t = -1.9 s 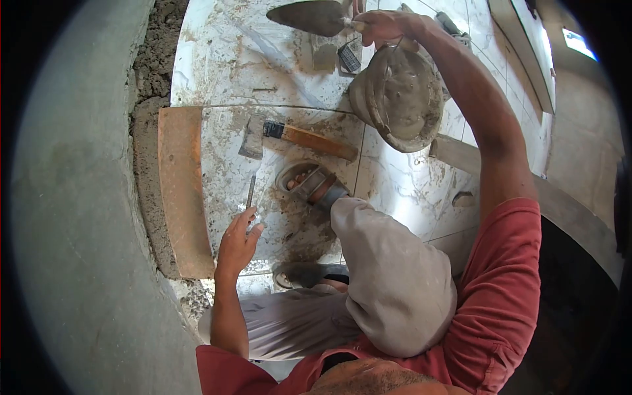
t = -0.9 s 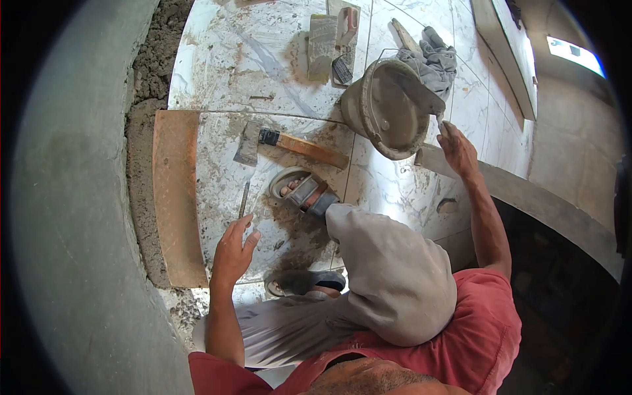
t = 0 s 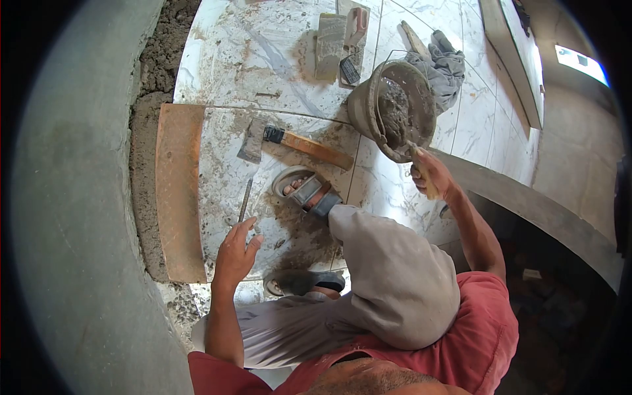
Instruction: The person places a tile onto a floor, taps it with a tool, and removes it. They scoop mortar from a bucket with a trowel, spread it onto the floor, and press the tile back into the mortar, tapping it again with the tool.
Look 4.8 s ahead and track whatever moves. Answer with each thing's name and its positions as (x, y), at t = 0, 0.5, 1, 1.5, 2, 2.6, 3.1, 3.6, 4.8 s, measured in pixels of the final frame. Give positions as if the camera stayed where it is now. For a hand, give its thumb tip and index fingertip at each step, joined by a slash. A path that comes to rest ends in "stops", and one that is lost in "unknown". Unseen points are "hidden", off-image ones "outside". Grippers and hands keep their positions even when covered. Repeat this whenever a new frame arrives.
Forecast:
pointed steel trowel with wooden handle: (403, 136) (409, 133) (414, 133) (317, 153) (174, 271) (176, 240) (200, 267) (198, 277) (191, 240)
right hand: (418, 149)/(413, 158) (424, 157)/(415, 161) (437, 158)/(430, 157) (361, 163)/(352, 147) (172, 256)/(160, 252) (188, 211)/(169, 219) (219, 265)/(212, 249) (213, 272)/(211, 258) (212, 227)/(211, 235)

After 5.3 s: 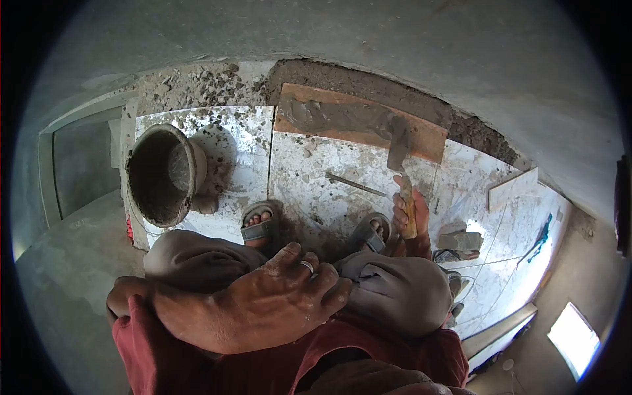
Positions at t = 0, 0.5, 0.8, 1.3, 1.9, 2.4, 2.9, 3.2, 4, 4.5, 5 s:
pointed steel trowel with wooden handle: (397, 158) (391, 159) (358, 155) (391, 151) (429, 167) (402, 152) (429, 171) (414, 161) (433, 166) (437, 170) (368, 159)
right hand: (416, 186)/(396, 176) (404, 192)/(393, 185) (369, 183)/(364, 185) (393, 186)/(402, 169) (427, 195)/(433, 187) (402, 186)/(410, 167) (429, 199)/(434, 189) (424, 188)/(425, 179) (435, 194)/(440, 181) (441, 195)/(442, 188) (378, 195)/(382, 174)

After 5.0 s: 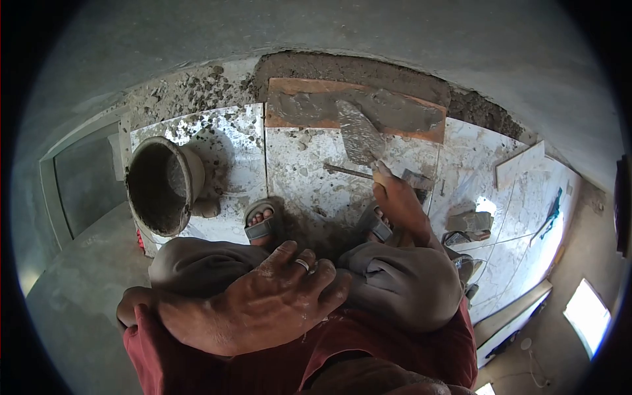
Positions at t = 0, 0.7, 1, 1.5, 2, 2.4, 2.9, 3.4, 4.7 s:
pointed steel trowel with wooden handle: (363, 146) (429, 147) (440, 152) (397, 153) (330, 140) (330, 133) (340, 135) (320, 126) (319, 137)
left hand: (320, 299)/(339, 277) (317, 308)/(339, 278) (318, 303)/(346, 275) (321, 299)/(343, 274) (314, 304)/(334, 280) (309, 307)/(330, 284) (307, 309)/(329, 286) (303, 311)/(324, 288) (304, 314)/(322, 292)
right hand: (378, 183)/(379, 160) (428, 181)/(436, 161) (441, 178)/(445, 174) (412, 183)/(409, 169) (351, 165)/(347, 154) (356, 166)/(353, 142) (353, 165)/(356, 151) (352, 152)/(348, 133) (349, 172)/(337, 150)

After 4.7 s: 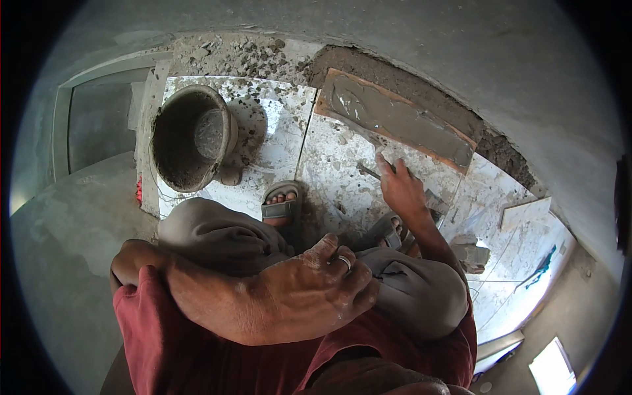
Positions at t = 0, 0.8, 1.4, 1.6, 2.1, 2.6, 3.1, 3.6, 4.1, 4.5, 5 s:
pointed steel trowel with wooden handle: (367, 136) (415, 149) (352, 131) (372, 130) (399, 143) (353, 125) (365, 125) (412, 148) (449, 168) (462, 179) (457, 179)
left hand: (345, 297)/(366, 277) (348, 295)/(365, 277) (347, 294)/(366, 277) (345, 295)/(365, 278) (343, 297)/(363, 280) (347, 295)/(366, 276) (346, 297)/(367, 278) (347, 296)/(370, 276) (345, 304)/(376, 277) (352, 300)/(387, 270) (392, 255)/(410, 221)
right hand: (386, 176)/(381, 153) (415, 188)/(420, 167) (366, 161)/(363, 148) (375, 167)/(379, 147) (399, 177)/(405, 156) (361, 161)/(361, 145) (368, 165)/(373, 141) (404, 183)/(416, 162) (440, 197)/(449, 182) (459, 205)/(463, 195) (457, 209)/(455, 196)

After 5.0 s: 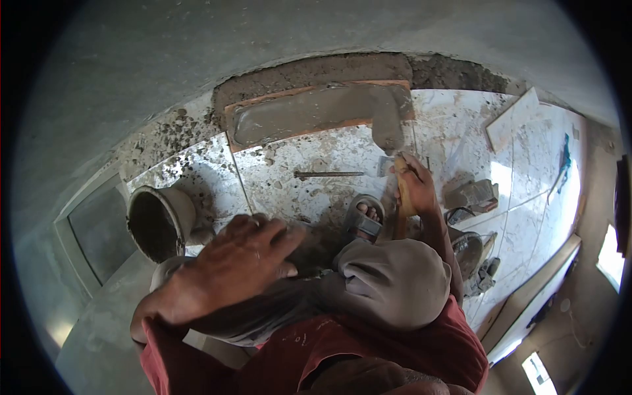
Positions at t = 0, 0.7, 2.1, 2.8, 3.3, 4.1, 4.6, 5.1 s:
pointed steel trowel with wooden handle: (388, 135) (384, 117) (379, 96) (289, 105) (278, 117) (475, 280) (433, 233) (373, 177)
left hand: (290, 271)/(299, 229) (223, 165)/(215, 150) (223, 156)/(219, 149) (221, 165)/(219, 159) (218, 162)/(218, 156) (226, 152)/(225, 146) (227, 150)/(228, 145) (221, 152)/(222, 147)
right hand: (404, 167)/(398, 153) (392, 159)/(395, 137) (408, 101)/(402, 97) (323, 103)/(313, 95) (322, 123)/(308, 116) (455, 312)/(464, 304) (440, 313)/(449, 310) (386, 218)/(389, 205)

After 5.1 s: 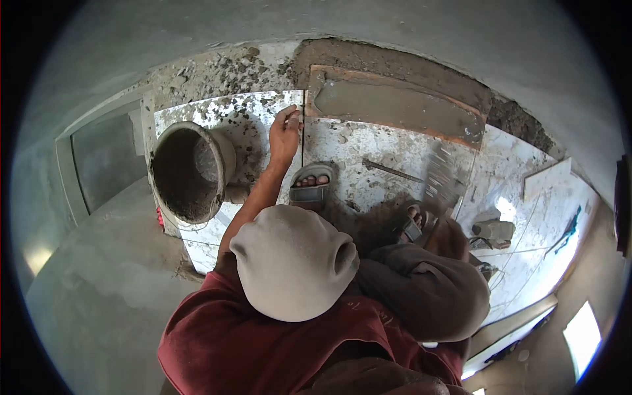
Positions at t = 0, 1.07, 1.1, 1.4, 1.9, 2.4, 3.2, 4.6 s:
pointed steel trowel with wooden handle: (440, 193) (371, 146) (375, 147) (417, 152) (486, 283) (458, 290) hidden hidden
left hand: (297, 112)/(297, 106) (288, 138)/(287, 126) (289, 137)/(288, 126) (294, 128)/(295, 117) (305, 111)/(301, 102) (303, 110)/(300, 102) (302, 106)/(302, 101) (290, 101)/(296, 94)
right hand: (442, 234)/(444, 222) (387, 176)/(389, 163) (390, 176)/(392, 163) (425, 186)/(430, 173) (468, 303)/(478, 294) (460, 306)/(451, 306) (483, 146)/(481, 137) (505, 136)/(498, 132)

